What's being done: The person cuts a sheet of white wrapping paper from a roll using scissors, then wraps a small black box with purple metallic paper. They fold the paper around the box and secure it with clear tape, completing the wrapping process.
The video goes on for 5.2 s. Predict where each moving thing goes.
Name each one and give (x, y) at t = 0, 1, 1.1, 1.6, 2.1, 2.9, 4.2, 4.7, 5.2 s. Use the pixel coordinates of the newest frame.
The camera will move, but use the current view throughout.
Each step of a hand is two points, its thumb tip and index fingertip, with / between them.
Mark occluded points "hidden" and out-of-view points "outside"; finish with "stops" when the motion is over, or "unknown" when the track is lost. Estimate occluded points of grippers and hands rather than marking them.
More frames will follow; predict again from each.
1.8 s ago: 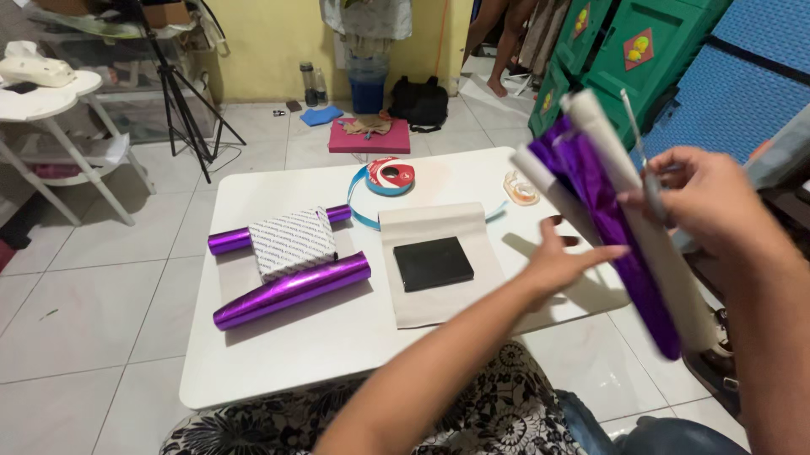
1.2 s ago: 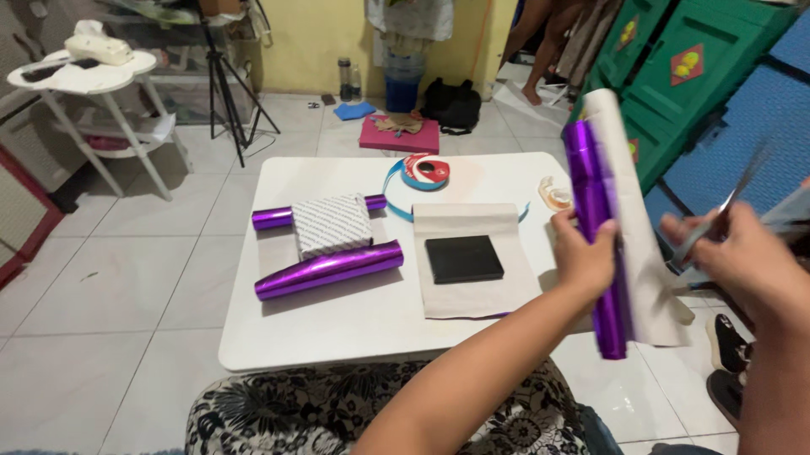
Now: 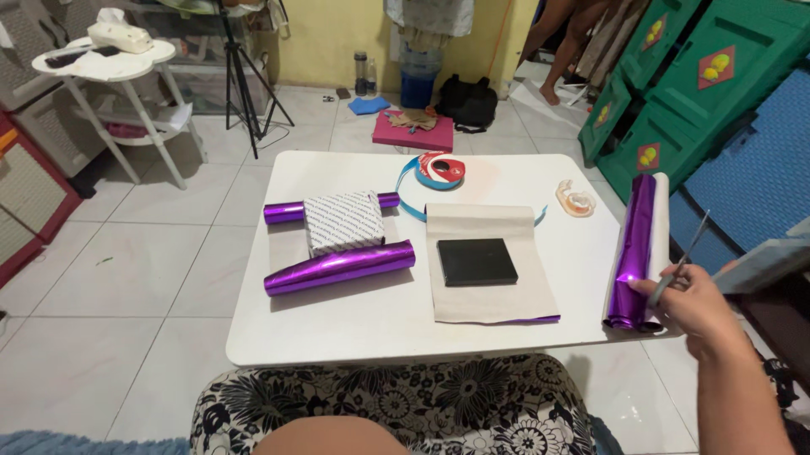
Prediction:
purple wrapping paper roll with white backing: (639, 253) (617, 269) (616, 271) (596, 269) stops
red-handled scissors: (680, 265) (647, 275) (647, 281) (572, 262) (461, 265) (444, 267) stops
white patterned box: (344, 222) (344, 222) (344, 222) (306, 243) (310, 238) (363, 248) (341, 241) (370, 239) (370, 239)
purple metallic wrapping sheet: (339, 254) (339, 254) (327, 260) (301, 279) (303, 281) (352, 293) (336, 292) (350, 292) (379, 287)
left hand: (476, 360)/(466, 329) (401, 297)/(384, 216) (363, 303)/(355, 241) (341, 306)/(301, 276) (306, 319)/(296, 277) (356, 320)/(335, 313) (293, 246)/(268, 267) (291, 310)/(294, 297) (343, 292)/(329, 289)
right hand: (632, 281)/(660, 276) (621, 301)/(648, 290) (625, 305)/(651, 296) (561, 276)/(588, 245) (489, 266)/(502, 256) (455, 306)/(450, 290) (387, 270)/(392, 255) (427, 289)/(445, 256) (488, 248)/(485, 238)

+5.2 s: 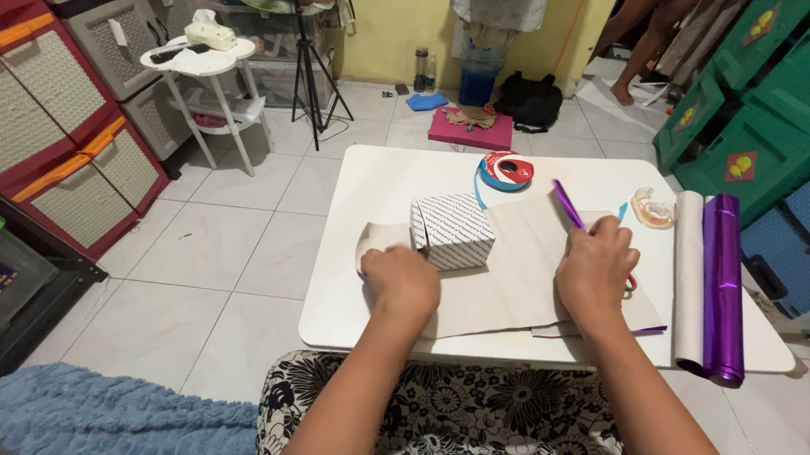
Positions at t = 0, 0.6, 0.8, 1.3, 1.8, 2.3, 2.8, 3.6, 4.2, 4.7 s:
white patterned box: (452, 230) (468, 222) (472, 234) (500, 246) (499, 249) (497, 250) (499, 249) (511, 254) (507, 252) (492, 251)
purple metallic wrapping sheet: (478, 277) (505, 271) (507, 275) (508, 296) (501, 299) (498, 300) (498, 300) (504, 305) (505, 302) (513, 273)
left hand: (422, 278)/(408, 274) (468, 210)/(421, 228) (471, 225)/(429, 228) (501, 245)/(450, 216) (486, 247)/(455, 215) (461, 241)/(466, 219) (461, 238)/(462, 218) (515, 266)/(473, 218) (522, 273)/(480, 227) (490, 254)/(479, 226)
right hand: (575, 251)/(572, 240) (602, 254)/(598, 227) (608, 263)/(592, 222) (549, 231)/(551, 222) (518, 237)/(538, 234) (517, 238)/(537, 242) (517, 237)/(535, 248) (557, 230)/(575, 209) (554, 221)/(560, 195) (531, 245)/(524, 238)

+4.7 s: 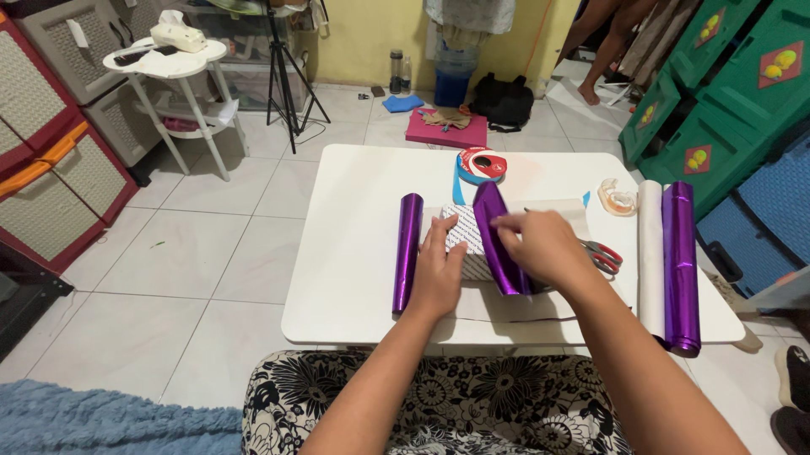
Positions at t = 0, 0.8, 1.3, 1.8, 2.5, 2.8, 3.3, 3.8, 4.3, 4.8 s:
white patterned box: (467, 239) (465, 240) (457, 237) (453, 229) (445, 228) (439, 224) (461, 230) (466, 225) (444, 237) (448, 235)
purple metallic wrapping sheet: (487, 259) (490, 253) (480, 249) (433, 261) (433, 260) (441, 254) (462, 247) (461, 239) (447, 222) (447, 220)
left hand: (465, 242)/(454, 216) (448, 243)/(439, 221) (437, 237)/(434, 216) (420, 230)/(379, 201) (358, 301)/(347, 284) (437, 244)/(415, 186) (450, 243)/(457, 200) (456, 239)/(462, 198) (428, 242)/(438, 203) (427, 233)/(439, 205)
right hand: (503, 232)/(497, 226) (493, 251)/(484, 232) (459, 250)/(476, 230) (430, 244)/(482, 216) (456, 248)/(439, 198) (451, 246)/(440, 200) (463, 318)/(444, 273) (469, 277)/(473, 259) (447, 291)/(436, 277) (609, 198)/(604, 181)

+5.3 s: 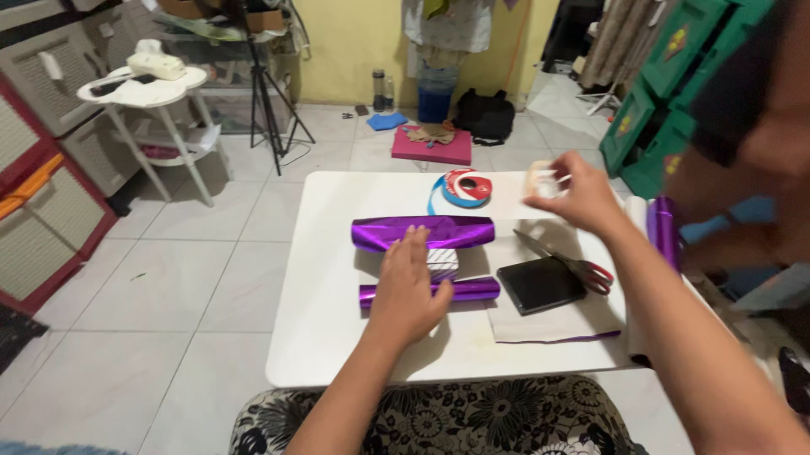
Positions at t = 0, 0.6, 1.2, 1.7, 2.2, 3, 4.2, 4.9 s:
clear tape dispenser: (545, 183) (447, 257) stops
left hand: (446, 279)/(422, 226) (437, 263)/(424, 235) (468, 280)/(418, 232) (463, 273)/(422, 232) (461, 271)/(424, 234) (458, 269)/(425, 233) (452, 269)/(423, 233) (452, 272)/(423, 235)
right hand: (528, 203)/(555, 171) (457, 244)/(478, 235) (477, 254)/(465, 239) (482, 263)/(478, 256) (486, 269)/(490, 262) (504, 280)/(506, 275) (509, 291)/(517, 283) (494, 273)/(484, 248)

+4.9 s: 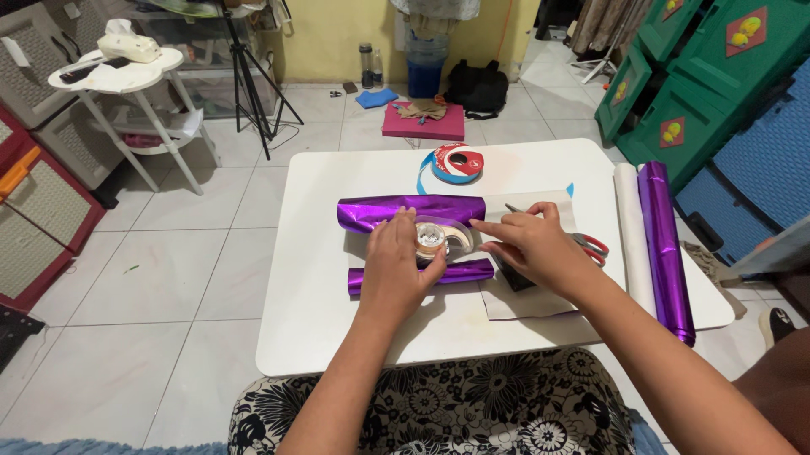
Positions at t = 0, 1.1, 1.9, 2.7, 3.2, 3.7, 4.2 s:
clear tape dispenser: (438, 238) (437, 239) (433, 232) (435, 223) (437, 223) (531, 201) (521, 211)
left hand: (443, 252)/(413, 215) (443, 247)/(413, 212) (437, 240)/(417, 215) (419, 230)/(415, 212) (421, 233)/(415, 214) (445, 263)/(416, 219) (432, 263)/(417, 225)
right hand: (487, 251)/(476, 225) (479, 250)/(465, 235) (476, 229)/(475, 236) (455, 226)/(440, 240) (467, 233)/(479, 144) (545, 196)/(571, 132) (537, 237)/(516, 188)

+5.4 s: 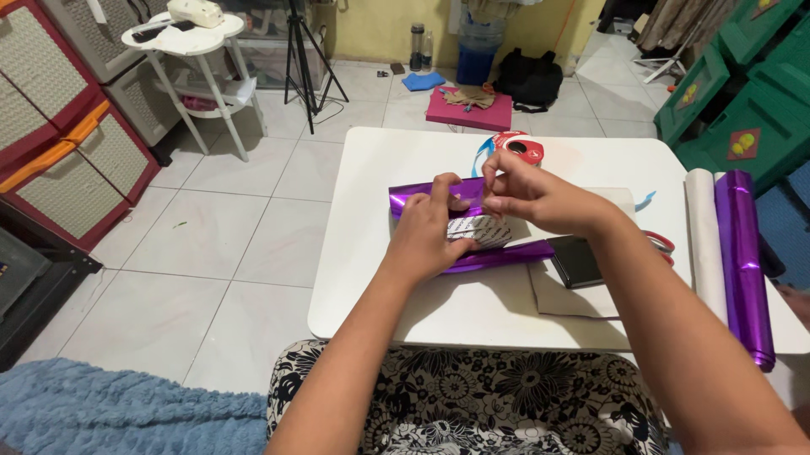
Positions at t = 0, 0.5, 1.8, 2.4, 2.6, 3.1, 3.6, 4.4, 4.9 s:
left hand: (474, 247)/(456, 183) (478, 249)/(458, 184) (485, 250)/(459, 194) (476, 251)/(460, 202) (477, 251)/(458, 196) (471, 237)/(452, 191) (473, 239)/(453, 193) (472, 238)/(449, 187) (470, 238)/(448, 185)
right hand: (488, 205)/(490, 189) (473, 209)/(477, 200) (472, 222)/(484, 210) (484, 213)/(495, 205) (489, 204)/(496, 199) (486, 215)/(479, 206) (491, 219)/(470, 213) (492, 227)/(467, 219) (496, 207)/(475, 202)

